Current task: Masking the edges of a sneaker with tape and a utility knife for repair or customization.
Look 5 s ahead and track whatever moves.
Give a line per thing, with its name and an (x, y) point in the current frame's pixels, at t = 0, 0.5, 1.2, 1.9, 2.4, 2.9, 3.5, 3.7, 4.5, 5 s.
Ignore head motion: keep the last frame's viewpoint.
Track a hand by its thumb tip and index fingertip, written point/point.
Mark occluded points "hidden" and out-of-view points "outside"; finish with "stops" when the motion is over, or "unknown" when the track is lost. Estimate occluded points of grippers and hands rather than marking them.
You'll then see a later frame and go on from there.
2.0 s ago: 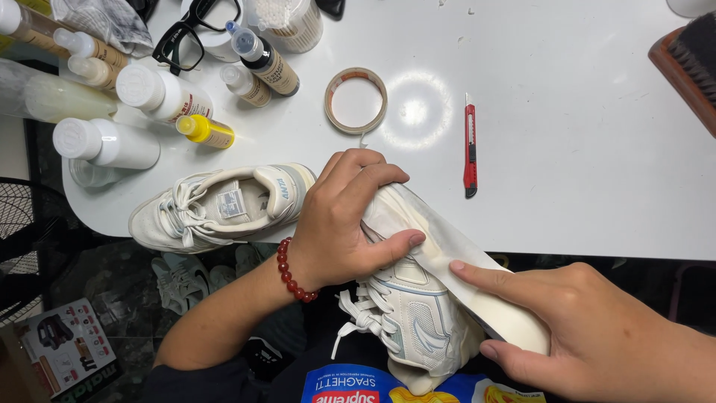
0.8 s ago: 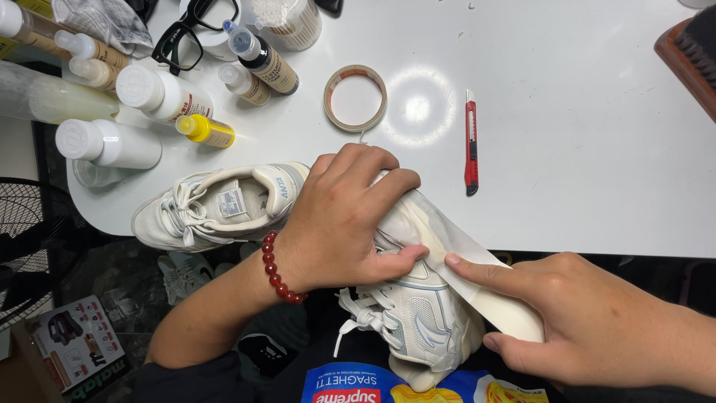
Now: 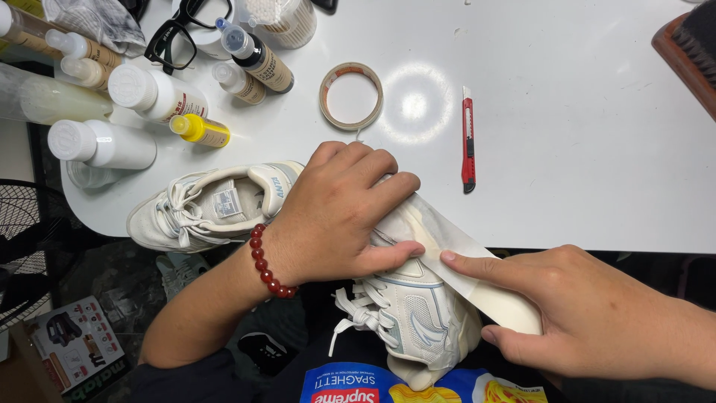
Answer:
white sneaker with masking tape: (414, 291) (405, 292) (399, 284) (406, 285) (401, 285) (399, 287) (397, 288) (394, 287) (378, 285) (364, 278)
wide cream masking tape roll: (508, 307) (494, 281) (442, 210) (453, 213) (451, 218) (447, 219) (429, 196) (448, 217) (475, 231) (479, 244)
red utility knife: (468, 142) (468, 142) (463, 124) (511, 194) (445, 214) (442, 209) (447, 199) (466, 178) (511, 283) (510, 275)
left hand: (416, 247)/(406, 185) (409, 234)/(430, 195) (384, 239)/(420, 229) (380, 226)/(418, 212) (382, 229)/(417, 209) (379, 233)/(410, 211) (378, 248)/(406, 219) (365, 262)/(403, 219) (356, 274)/(432, 231) (396, 253)/(441, 237)
right hand: (495, 339)/(443, 255) (472, 313)/(449, 235) (455, 154)/(479, 129) (486, 207)/(487, 199) (462, 225)/(445, 195) (456, 228)/(429, 206) (459, 214)/(451, 200) (466, 214)/(426, 179) (504, 243)/(529, 240) (482, 270)/(516, 251)

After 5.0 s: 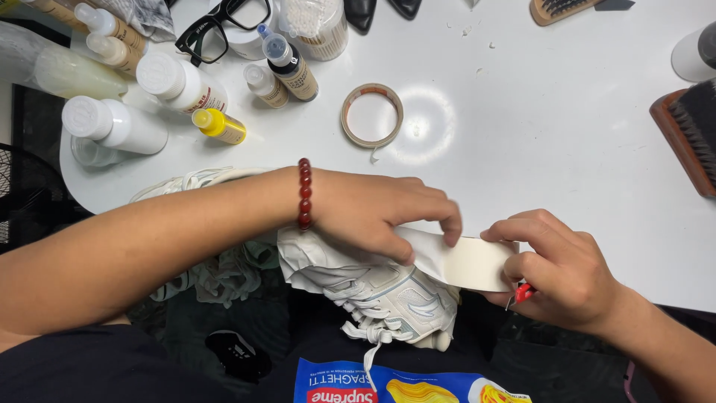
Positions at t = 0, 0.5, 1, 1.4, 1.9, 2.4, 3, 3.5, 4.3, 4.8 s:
wide cream masking tape roll: (481, 263) (492, 245) (489, 235) (496, 231) (491, 236) (484, 232) (482, 224) (485, 209) (481, 206) (481, 198)
red utility knife: (522, 293) (487, 288) (433, 250) (440, 246) (441, 293) (424, 294) (426, 309) (441, 316) (431, 301) (439, 300)
left hand: (403, 264)/(447, 253) (464, 252)/(481, 250) (472, 236)/(483, 249) (475, 236)/(480, 250) (470, 234)/(484, 242) (463, 234)/(479, 240) (462, 228)/(483, 230) (469, 212)/(488, 208) (464, 211)/(481, 211) (462, 202)/(482, 199)
right hand: (480, 287)/(517, 272) (513, 303)/(520, 270) (471, 254)/(447, 223) (482, 260)/(442, 228) (431, 287)/(425, 264) (411, 278)/(421, 268) (414, 299)/(418, 290) (428, 303)/(419, 282) (415, 281)/(414, 266) (424, 278)/(426, 268)

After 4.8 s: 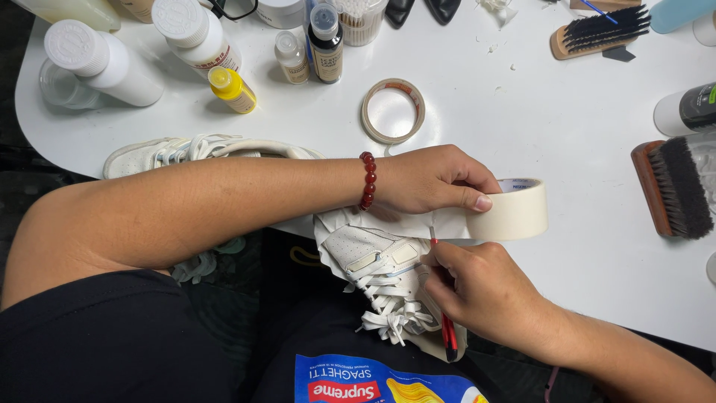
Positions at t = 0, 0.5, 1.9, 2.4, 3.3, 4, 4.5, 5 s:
white sneaker with masking tape: (392, 272) (391, 272) (406, 277) (396, 279) (438, 265) (447, 265) (450, 253) (453, 263)
wide cream masking tape roll: (509, 209) (511, 198) (519, 141) stops
red utility knife: (443, 300) (442, 291) (586, 169) (514, 192) (543, 215) stops
left hand: (491, 209)/(501, 211) (490, 200)/(503, 201) (525, 135)/(519, 108) (352, 268)/(335, 226) (379, 245)/(431, 177) (488, 225)/(510, 200) (451, 156)/(497, 153) (475, 262)/(506, 180)
right hand: (430, 277)/(432, 267) (427, 268)/(430, 258) (572, 170)/(576, 163) (514, 206)/(523, 180) (500, 231)/(484, 214) (508, 224)/(480, 221) (489, 188)/(462, 171) (485, 190)/(457, 170)

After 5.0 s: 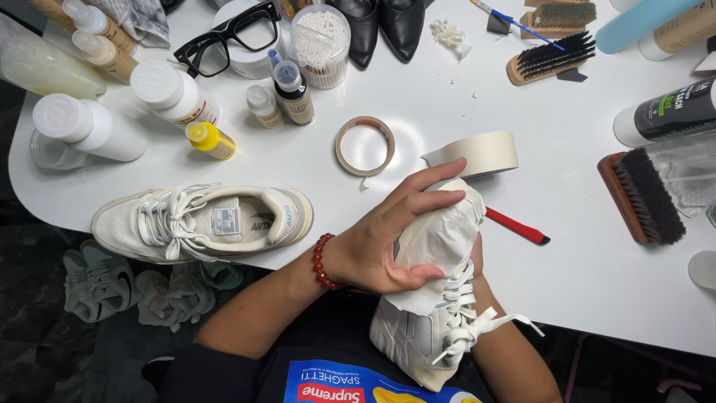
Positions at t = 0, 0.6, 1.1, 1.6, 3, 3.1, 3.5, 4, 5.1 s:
white sneaker with masking tape: (431, 280) (430, 285) (431, 263) (427, 259) (433, 256) (434, 256) (435, 257) (433, 256) (403, 272)
left hand: (440, 277)/(454, 197) (416, 286)/(446, 191) (430, 246)/(447, 166) (424, 244)/(436, 167) (427, 253)/(437, 180) (427, 255)/(437, 183) (431, 258)/(438, 186) (422, 251)/(433, 175) (391, 346)/(323, 280)
right hand: (457, 205)/(430, 189) (451, 212)/(440, 196) (435, 272)/(470, 205) (425, 268)/(466, 205) (429, 270)/(483, 197) (434, 267)/(486, 199) (438, 272)/(476, 192) (434, 277)/(485, 207) (416, 323)/(434, 314)

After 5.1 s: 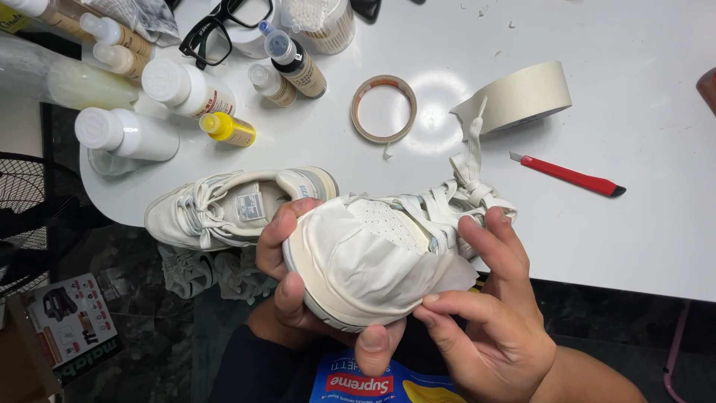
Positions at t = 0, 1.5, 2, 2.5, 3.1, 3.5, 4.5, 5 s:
white sneaker with masking tape: (392, 255) (388, 266) (379, 265) (398, 268) (411, 263) (413, 263) (416, 283) (422, 287)
left hand: (379, 332)/(278, 275) (390, 348)/(304, 304) (370, 326)/(291, 238) (363, 283)/(351, 174) (388, 289)/(382, 184) (390, 295)/(385, 190) (398, 311)/(392, 205) (401, 316)/(392, 216)
right hand: (416, 307)/(430, 298) (427, 329)/(426, 320) (431, 370)/(420, 328) (398, 289)/(434, 214) (422, 276)/(417, 195) (424, 274)/(417, 200) (443, 252)/(414, 199) (438, 247)/(405, 207)

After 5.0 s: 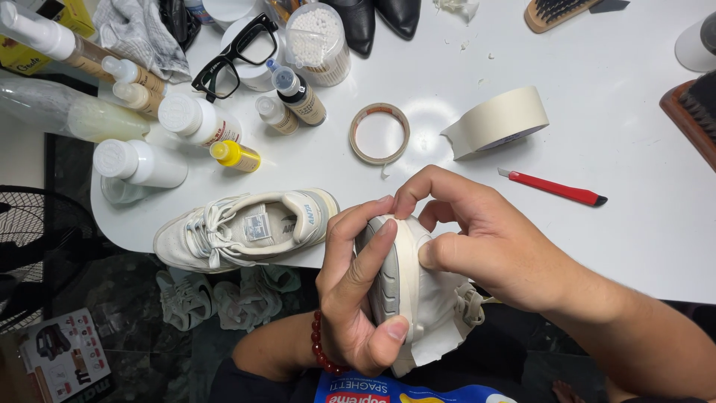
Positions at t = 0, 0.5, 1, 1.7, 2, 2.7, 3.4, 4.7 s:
white sneaker with masking tape: (420, 293) (414, 296) (407, 299) (408, 290) (406, 287) (385, 262) (389, 259) (396, 261)
left hand: (401, 322)/(389, 227) (378, 324)/(373, 230) (380, 330)/(379, 232) (358, 302)/(370, 204) (349, 281)/(374, 194) (353, 240)/(357, 162) (362, 250)/(353, 171) (365, 254)/(360, 172)
right hand: (432, 255)/(401, 219) (417, 250)/(406, 216) (400, 318)/(411, 264) (406, 305)/(407, 221) (407, 252)/(396, 226) (394, 282)/(387, 251) (390, 291)/(392, 271) (406, 266)/(415, 240)

